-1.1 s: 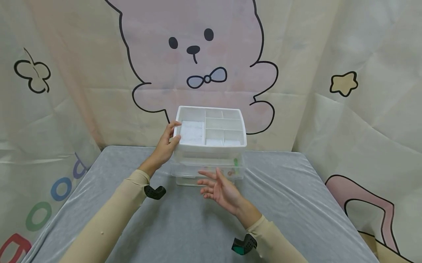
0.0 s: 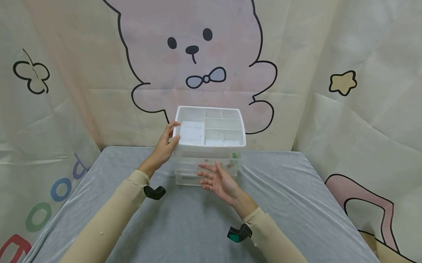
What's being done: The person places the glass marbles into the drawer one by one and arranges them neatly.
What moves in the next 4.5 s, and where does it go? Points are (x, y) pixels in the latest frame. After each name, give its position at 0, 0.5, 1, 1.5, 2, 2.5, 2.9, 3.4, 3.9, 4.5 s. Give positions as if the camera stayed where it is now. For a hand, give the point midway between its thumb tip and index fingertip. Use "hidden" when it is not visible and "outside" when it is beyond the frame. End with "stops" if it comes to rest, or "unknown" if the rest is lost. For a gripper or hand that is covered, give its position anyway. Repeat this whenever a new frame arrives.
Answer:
left hand: (182, 130) (181, 130) (181, 129) (182, 129) (182, 130) (182, 129) (182, 129) (179, 128) (172, 136) (167, 153)
right hand: (210, 164) (210, 160) (210, 158) (210, 157) (210, 157) (210, 157) (211, 158) (212, 161) (212, 165) (216, 172)

